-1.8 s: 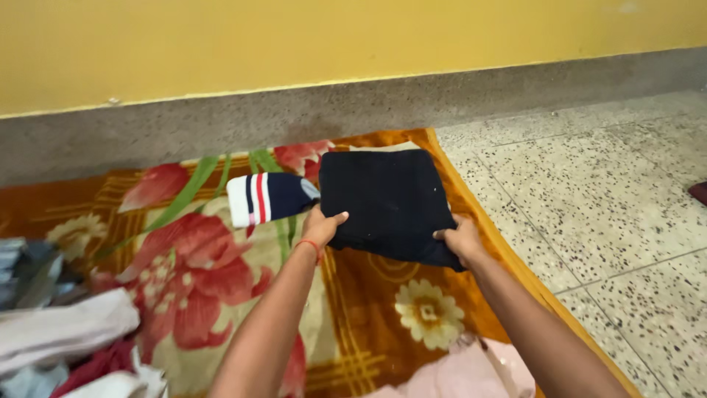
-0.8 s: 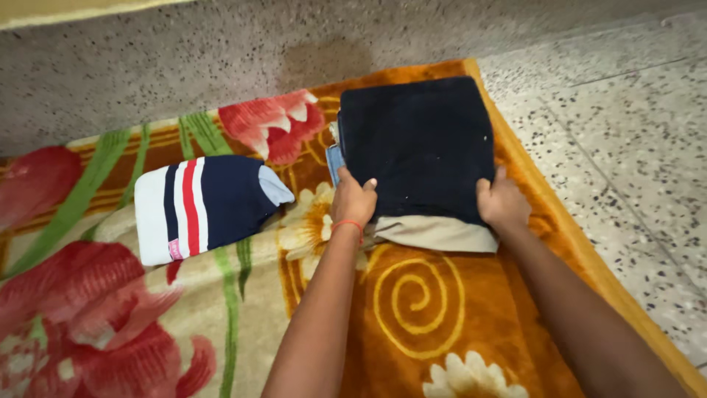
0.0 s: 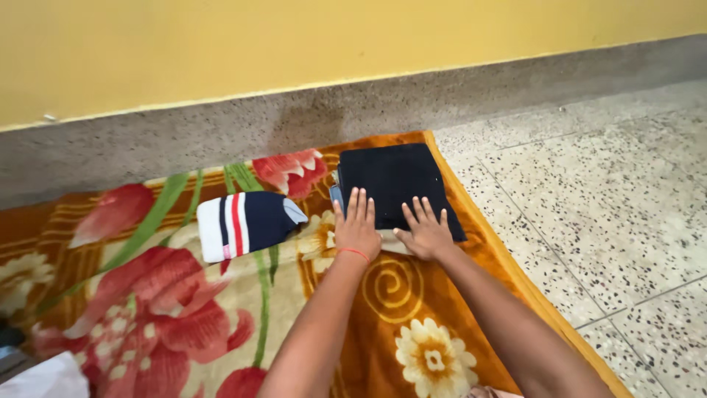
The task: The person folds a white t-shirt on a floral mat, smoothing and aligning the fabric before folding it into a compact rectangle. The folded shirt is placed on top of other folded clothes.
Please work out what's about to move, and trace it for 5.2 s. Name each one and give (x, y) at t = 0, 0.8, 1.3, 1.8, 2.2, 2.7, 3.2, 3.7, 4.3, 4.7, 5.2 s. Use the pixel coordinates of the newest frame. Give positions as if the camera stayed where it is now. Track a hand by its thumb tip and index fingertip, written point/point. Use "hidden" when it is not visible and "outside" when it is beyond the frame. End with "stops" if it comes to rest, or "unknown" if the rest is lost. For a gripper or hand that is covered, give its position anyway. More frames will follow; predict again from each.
folded black trousers: (393, 185) (419, 184) stops
left hand: (380, 234)/(370, 198) (322, 310)/(312, 265) outside outside outside outside outside outside outside outside outside
right hand: (395, 232)/(406, 204) (353, 324)/(345, 258) outside/(211, 356) outside outside outside outside outside outside outside outside

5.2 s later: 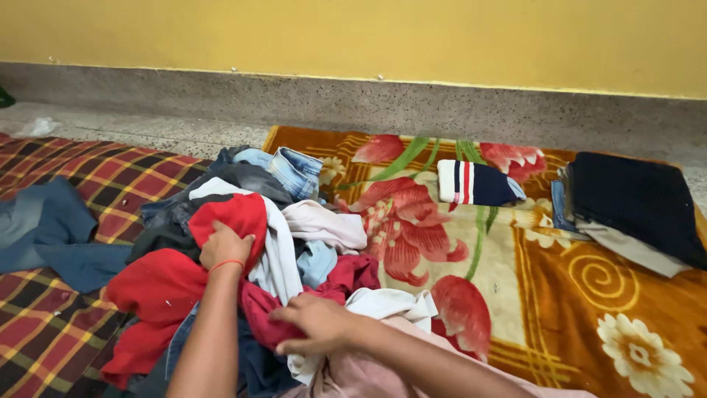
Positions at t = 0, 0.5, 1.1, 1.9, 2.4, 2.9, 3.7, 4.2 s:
pinkish-white t-shirt: (326, 226) (326, 226) (326, 226) (326, 226) (267, 192) (320, 213) (556, 293) (549, 291)
red jacket with dark panels: (177, 276) (198, 273) (230, 269) (175, 296) (185, 292) (201, 274) stops
left hand: (253, 237)/(215, 225) (294, 208)/(286, 215) (285, 238)/(280, 225) (236, 280)/(213, 260) (246, 268)/(228, 248) (314, 223)/(305, 205) (426, 229)/(422, 225) (347, 258)/(344, 258)
right hand: (283, 353)/(274, 315) (303, 261)/(309, 208) (319, 251)/(316, 239) (292, 250)/(286, 240) (300, 229)/(305, 221) (384, 181)/(377, 175) (620, 233)/(629, 221) (586, 238)/(594, 224)

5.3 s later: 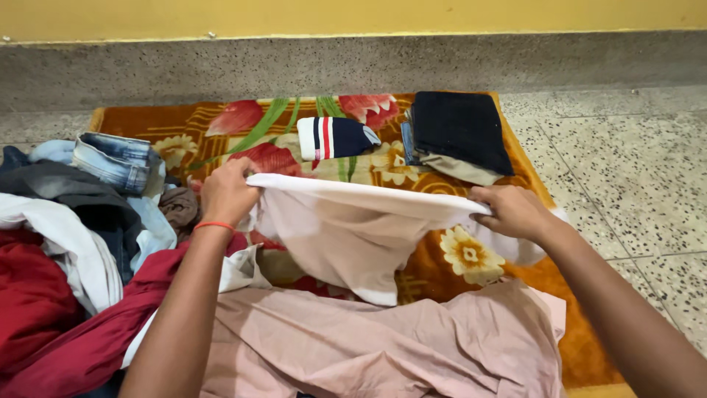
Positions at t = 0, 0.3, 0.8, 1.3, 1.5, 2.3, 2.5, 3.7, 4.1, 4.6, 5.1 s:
pinkish-white t-shirt: (359, 230) (351, 238) (374, 244) (363, 220) (355, 221) (358, 217) (355, 212) (351, 224) (359, 142) (370, 210) (380, 219)
left hand: (258, 183)/(258, 178) (248, 198)/(251, 192) (273, 201)/(273, 194) (329, 209)/(315, 194) (352, 263)/(338, 250) (322, 253)/(316, 245) (332, 270)/(326, 241) (270, 229)/(267, 222) (250, 121)/(244, 114) (276, 234)/(276, 229) (325, 246)/(327, 242)
right hand: (474, 217)/(472, 201) (456, 227)/(448, 215) (475, 211)/(471, 208) (430, 188)/(431, 178) (412, 228)/(405, 211) (403, 255)/(398, 242) (412, 215)/(410, 213) (459, 204)/(451, 206) (501, 98)/(487, 97) (495, 221)/(494, 230) (409, 239)/(408, 225)

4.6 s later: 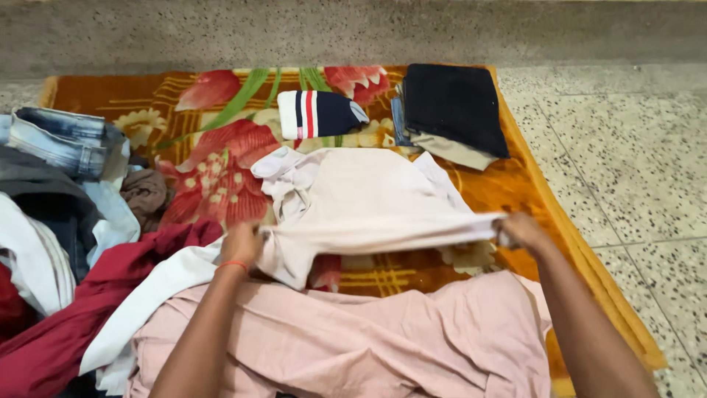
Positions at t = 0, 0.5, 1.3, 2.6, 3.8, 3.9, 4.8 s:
pinkish-white t-shirt: (365, 208) (374, 218) (369, 217) (370, 224) (362, 222) (364, 224) (365, 229)
left hand: (263, 233)/(263, 228) (316, 247)/(318, 242) (318, 271)/(313, 239) (316, 271)/(296, 228) (316, 258)/(293, 233) (311, 233)/(291, 219) (308, 175)/(297, 162)
right hand: (497, 222)/(494, 231) (405, 239)/(404, 224) (402, 229)/(421, 208) (359, 248)/(371, 219) (360, 205)/(369, 184) (359, 206)/(368, 186) (360, 210)/(366, 189)

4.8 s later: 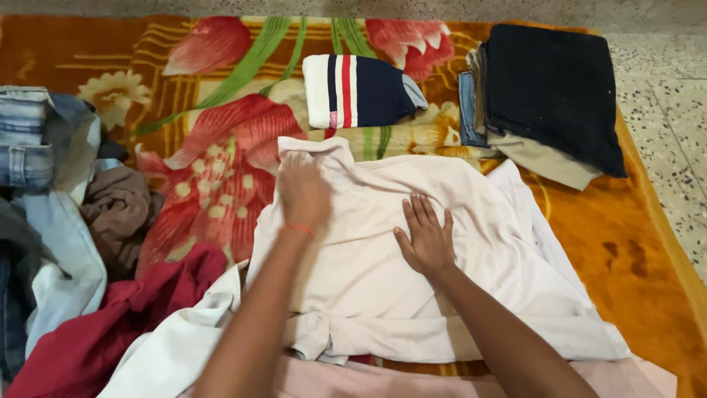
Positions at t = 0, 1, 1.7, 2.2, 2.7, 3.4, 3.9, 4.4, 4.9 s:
pinkish-white t-shirt: (403, 260) (396, 262) (399, 261) (399, 256) (406, 243) (402, 247) (389, 242) stops
left hand: (326, 176)/(312, 155) (359, 213)/(351, 186) (362, 212)/(352, 184) (379, 231)/(365, 199) (463, 324)/(461, 314) (448, 345)/(452, 334) (441, 304)/(445, 241) (437, 303)/(442, 238) (443, 304)/(448, 237)
right hand: (397, 230)/(407, 200) (549, 173)/(552, 176) (423, 241)/(435, 204) (559, 236)/(561, 237) (580, 231)/(587, 233) (596, 328)/(590, 309) (523, 223)/(533, 224) (567, 233)/(574, 239) (587, 294)/(591, 286)

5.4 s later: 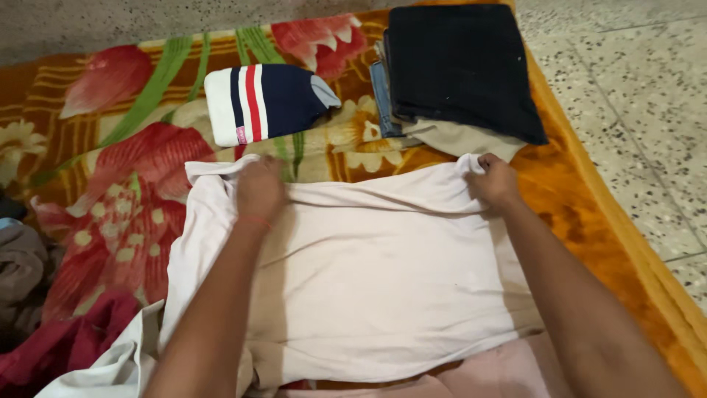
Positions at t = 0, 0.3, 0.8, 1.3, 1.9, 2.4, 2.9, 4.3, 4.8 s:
pinkish-white t-shirt: (359, 271) (360, 264) (345, 268) (337, 269) (338, 265) (327, 264) (325, 262) (316, 259) (308, 255)
left hand: (277, 174)/(280, 165) (228, 180)/(225, 162) (288, 212)/(279, 189) (312, 224)/(290, 198) (313, 225)/(308, 185) (307, 219)/(302, 181) (305, 218)/(299, 184) (307, 219)/(299, 186) (366, 311)/(343, 260)
right hand: (467, 174)/(484, 158) (502, 151)/(506, 154) (419, 197)/(429, 178) (466, 158)/(477, 149) (477, 130)/(499, 111) (468, 197)/(488, 168) (510, 176)/(511, 179) (455, 250)/(461, 214) (458, 239)/(467, 204)

